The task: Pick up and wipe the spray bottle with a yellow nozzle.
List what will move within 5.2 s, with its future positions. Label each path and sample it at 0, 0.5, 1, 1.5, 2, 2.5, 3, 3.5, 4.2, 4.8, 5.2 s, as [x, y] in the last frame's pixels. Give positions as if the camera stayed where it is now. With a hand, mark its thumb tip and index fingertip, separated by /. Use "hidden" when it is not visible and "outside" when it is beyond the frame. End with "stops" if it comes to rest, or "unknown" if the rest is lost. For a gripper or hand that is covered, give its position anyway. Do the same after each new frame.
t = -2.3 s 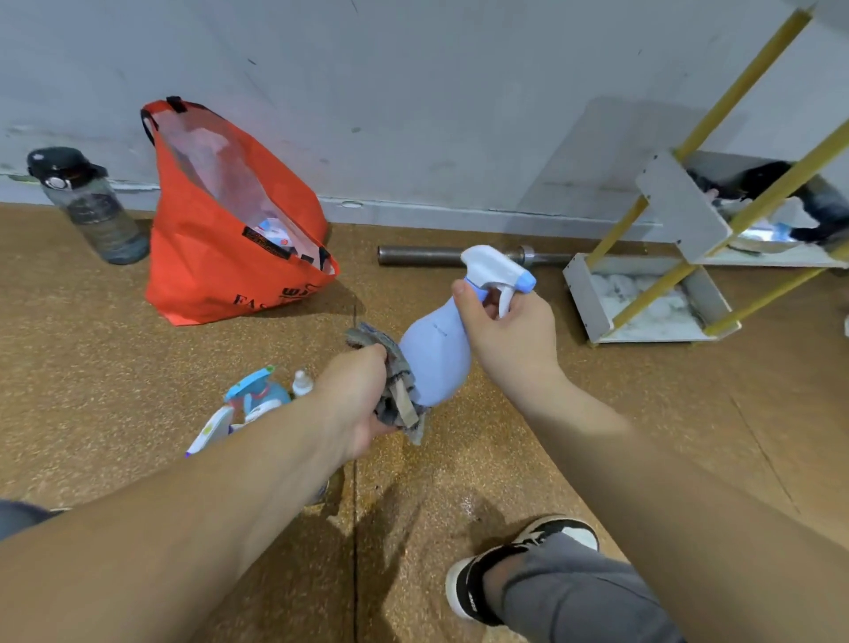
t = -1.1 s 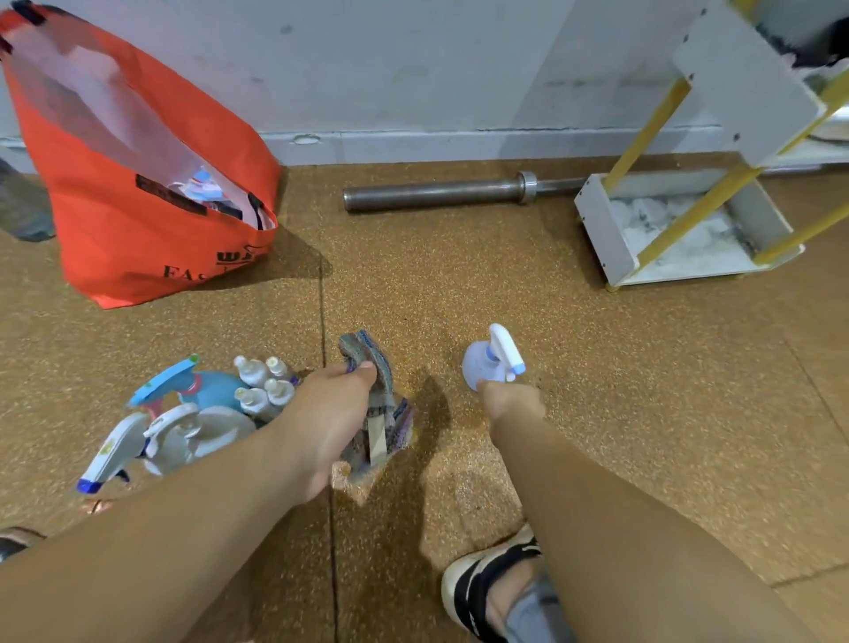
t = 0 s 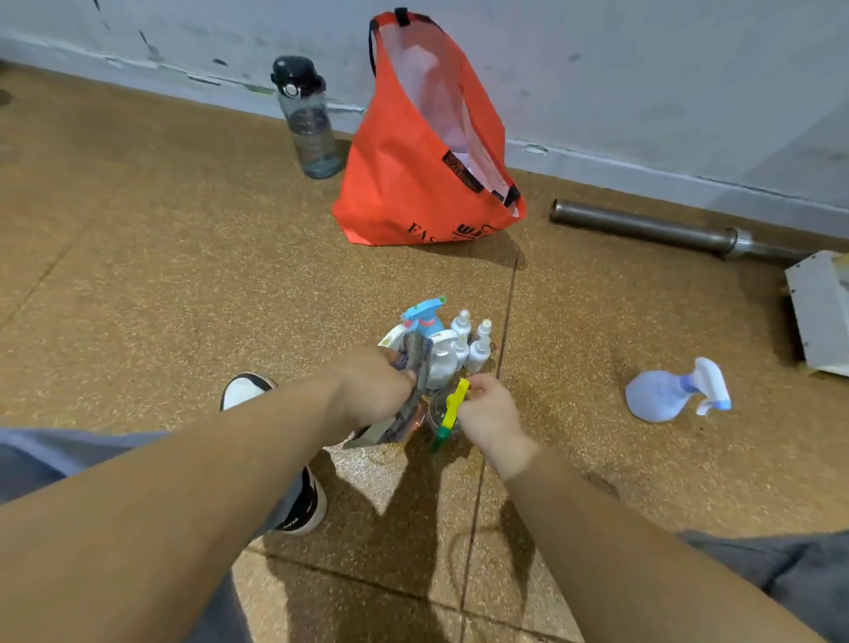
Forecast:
gray striped rag: [409, 387] [414, 376] [481, 338] [568, 237] [537, 204] [583, 184] [599, 142] [653, 244] [525, 254] [632, 250] [599, 245]
clear spray bottle with yellow nozzle: [447, 414] [451, 415] [538, 414] [640, 404] [636, 369] [612, 270] [596, 273] [598, 342] [638, 348] [614, 403] [643, 406]
left hand: [409, 371]/[413, 392] [414, 359]/[419, 378] [498, 310]/[510, 328] [618, 206]/[610, 239] [552, 142]/[558, 196] [578, 148]/[629, 167] [618, 100]/[620, 161] [660, 210]/[609, 257] [546, 183]/[534, 252] [627, 236]/[593, 228] [602, 227]/[567, 250]
right hand: [458, 408]/[454, 390] [457, 422]/[449, 410] [530, 349]/[587, 378] [581, 304]/[690, 337] [598, 261]/[670, 297] [665, 280]/[641, 219] [641, 282]/[622, 257] [601, 324]/[610, 330] [602, 277]/[667, 294] [593, 317]/[633, 317] [571, 304]/[629, 315]

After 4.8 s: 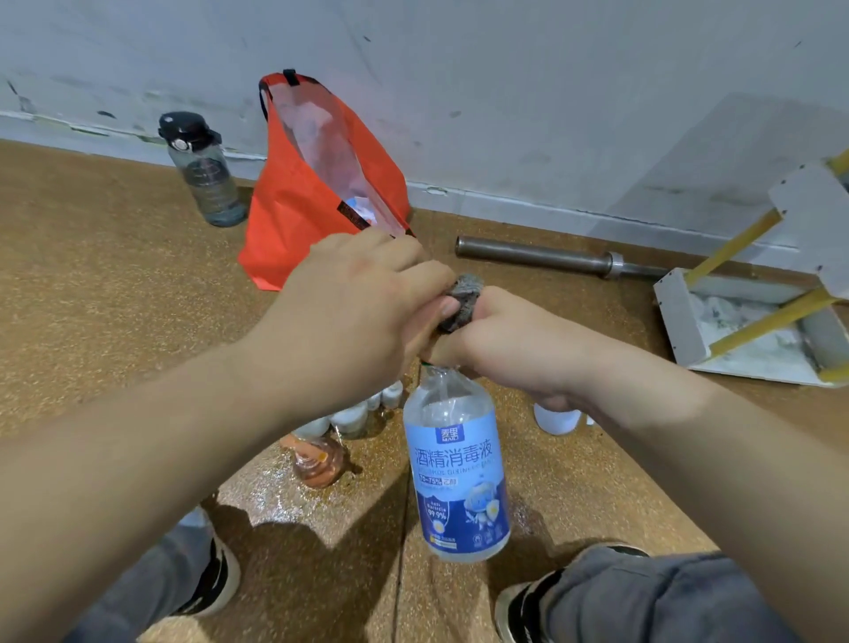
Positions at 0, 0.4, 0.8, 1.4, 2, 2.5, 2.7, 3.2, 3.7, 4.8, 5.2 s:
gray striped rag: [458, 305] [433, 301] [387, 296] [380, 276] [446, 306] [456, 273] [354, 226] [408, 319] [455, 290] [428, 319] [426, 325]
clear spray bottle with yellow nozzle: [454, 444] [482, 442] [480, 422] [481, 412] [488, 404] [472, 404] [472, 373] [460, 347] [470, 358] [462, 378] [458, 387]
left hand: [445, 296]/[430, 285] [428, 288]/[412, 305] [382, 258]/[361, 299] [366, 254]/[354, 288] [428, 312]/[452, 288] [433, 282]/[444, 266] [344, 197]/[342, 242] [412, 286]/[439, 297] [457, 305]/[480, 309] [445, 296]/[469, 299] [447, 306]/[455, 312]
right hand: [440, 363]/[455, 367] [421, 353]/[462, 362] [418, 347]/[473, 366] [426, 338]/[481, 360] [434, 339]/[435, 337] [433, 323]/[439, 343] [462, 276]/[458, 303] [471, 248]/[467, 279] [467, 240]/[474, 288] [471, 247]/[524, 291] [468, 267]/[520, 292]

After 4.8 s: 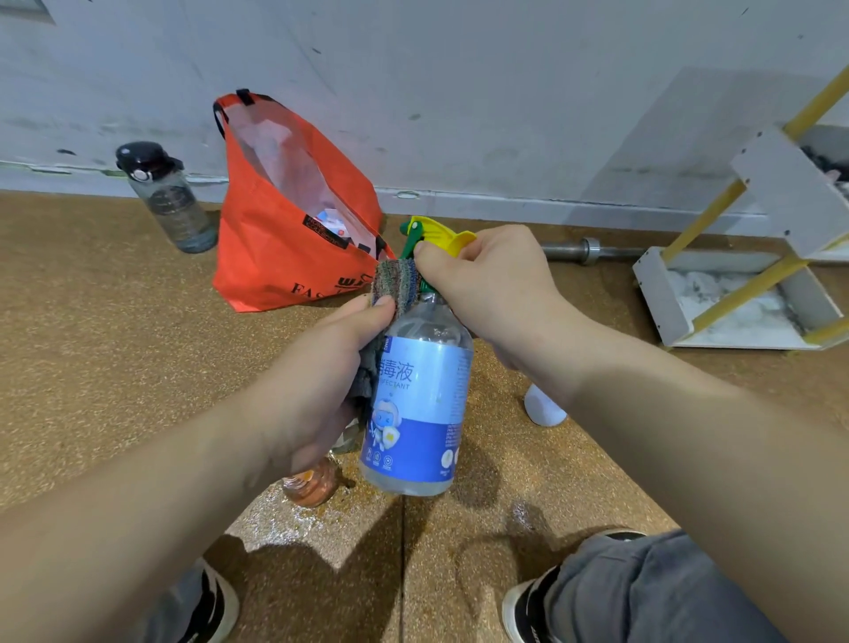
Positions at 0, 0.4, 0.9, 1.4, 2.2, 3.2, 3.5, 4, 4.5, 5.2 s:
gray striped rag: [382, 325] [385, 331] [393, 328] [433, 328] [440, 331] [407, 334] [415, 331] [405, 307] [330, 345] [392, 319]
clear spray bottle with yellow nozzle: [422, 382] [422, 391] [427, 392] [450, 386] [451, 317] [413, 354] [424, 362] [434, 332] [444, 312] [436, 322]
left hand: [396, 301]/[423, 301] [401, 310]/[415, 315] [414, 310]/[423, 312] [433, 377]/[434, 321] [434, 368]/[455, 317] [428, 335]/[422, 294] [434, 346]/[437, 313] [396, 302]/[424, 286] [315, 286]/[351, 322] [374, 298]/[406, 300]
right hand: [419, 248]/[474, 287] [422, 268]/[472, 288] [424, 263]/[460, 288] [435, 242]/[476, 280] [464, 227]/[479, 267] [444, 224]/[447, 286] [424, 223]/[416, 273] [462, 199]/[443, 249] [501, 179]/[478, 224] [483, 189]/[460, 229]

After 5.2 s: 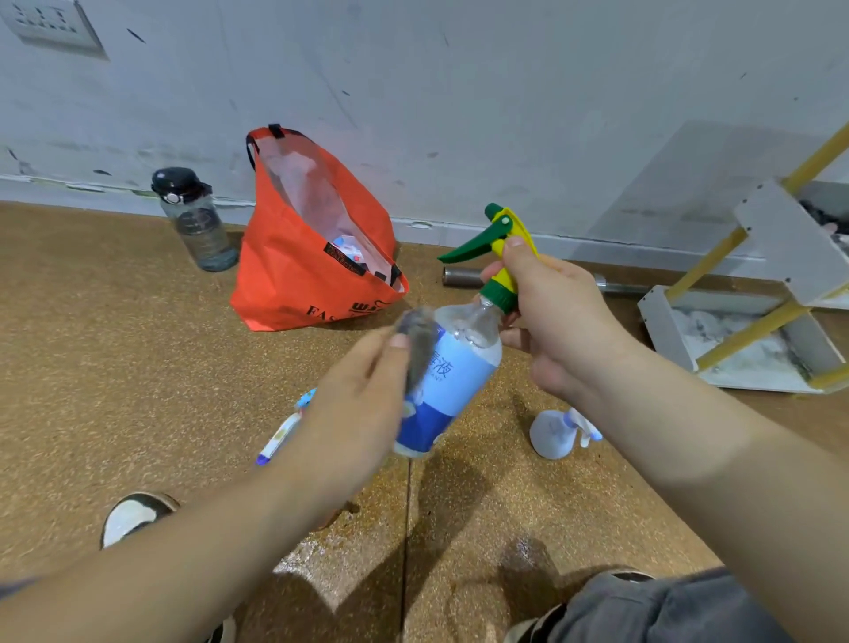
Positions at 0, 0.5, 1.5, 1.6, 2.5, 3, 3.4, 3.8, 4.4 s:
gray striped rag: [417, 351] [382, 410] [377, 364] [380, 367] [393, 374] [395, 456] [393, 424] [379, 322] [399, 314]
clear spray bottle with yellow nozzle: [458, 355] [446, 368] [448, 331] [451, 334] [434, 384] [431, 372] [433, 340] [440, 319] [429, 367]
left hand: [402, 331]/[430, 334] [410, 347]/[416, 401] [390, 336]/[376, 325] [393, 341]/[378, 322] [401, 333]/[440, 346] [408, 344]/[447, 382] [381, 340]/[424, 351] [381, 321]/[405, 305] [405, 303]/[430, 298]
right hand: [506, 236]/[483, 271] [487, 230]/[468, 275] [479, 258]/[481, 282] [482, 262]/[484, 284] [428, 302]/[417, 301] [427, 295]/[416, 285] [446, 255]/[446, 264] [469, 227]/[465, 254] [423, 284]/[432, 295]

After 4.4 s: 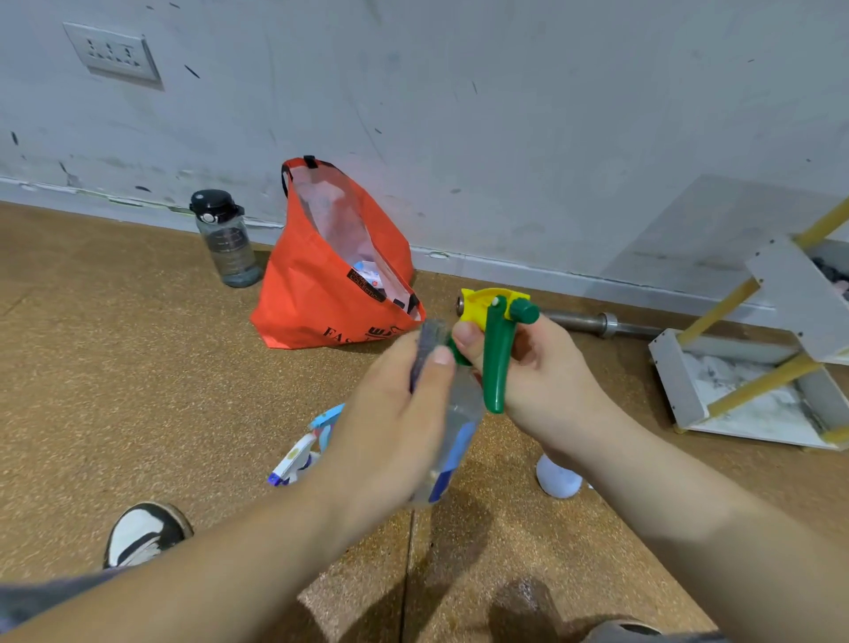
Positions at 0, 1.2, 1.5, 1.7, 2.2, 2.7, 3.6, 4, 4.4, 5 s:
gray striped rag: [428, 351] [441, 360] [433, 370] [421, 375] [439, 389] [446, 343] [424, 341] [440, 398] [378, 427] [361, 394]
clear spray bottle with yellow nozzle: [455, 404] [452, 405] [448, 417] [434, 419] [439, 401] [445, 392] [433, 397] [431, 425] [446, 409] [429, 357]
left hand: [436, 342]/[458, 338] [472, 367]/[473, 348] [463, 381]/[453, 380] [446, 382]/[432, 383] [457, 403]/[428, 400] [462, 338]/[442, 326] [456, 351]/[452, 332] [470, 409]/[472, 384] [404, 375]/[434, 418] [376, 349]/[407, 369]
right hand: [453, 325]/[462, 336] [479, 305]/[478, 312] [455, 341]/[451, 340] [455, 357]/[449, 354] [481, 325]/[504, 380] [484, 327]/[480, 365] [495, 315]/[500, 364] [476, 333]/[492, 385] [511, 311]/[518, 360] [530, 291]/[551, 291]

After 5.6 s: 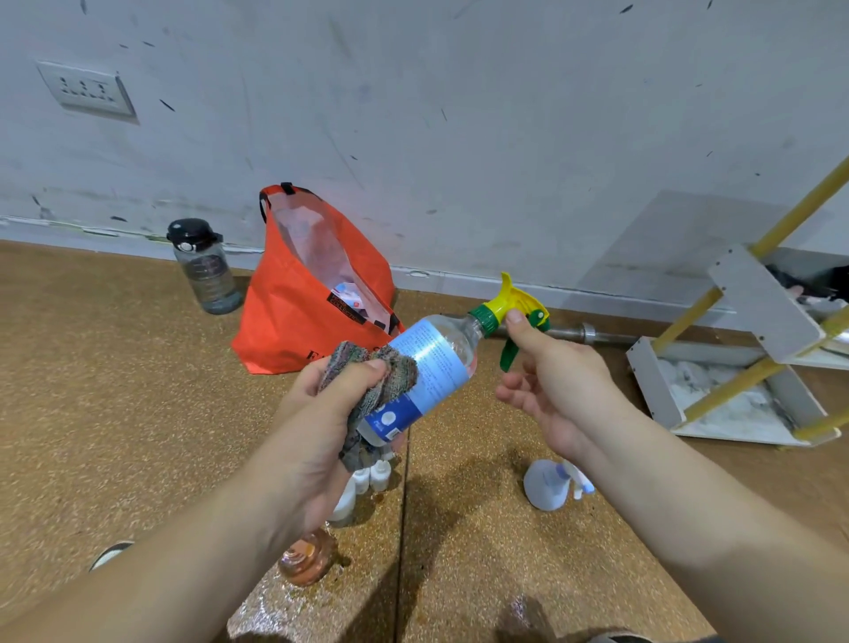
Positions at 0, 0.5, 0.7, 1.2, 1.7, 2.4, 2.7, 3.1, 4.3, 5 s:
gray striped rag: [367, 398] [404, 416] [419, 435] [416, 406] [422, 427] [397, 465] [362, 427] [399, 358] [405, 381] [395, 477]
clear spray bottle with yellow nozzle: [431, 361] [458, 372] [472, 376] [431, 412] [430, 417] [452, 374] [465, 383] [418, 460] [433, 440] [456, 407]
left hand: [389, 368]/[378, 365] [431, 415]/[398, 379] [414, 414]/[409, 391] [403, 366]/[424, 367] [444, 393]/[443, 375] [392, 387]/[423, 417] [364, 343]/[382, 379] [398, 331]/[399, 343] [391, 346]/[400, 389] [397, 403]/[418, 418]
right hand: [504, 313]/[511, 339] [493, 317]/[504, 349] [501, 300]/[526, 344] [436, 350]/[447, 376] [443, 346]/[452, 374] [481, 316]/[483, 344] [490, 308]/[492, 350] [412, 403]/[435, 419] [461, 329]/[455, 373] [488, 309]/[487, 358]

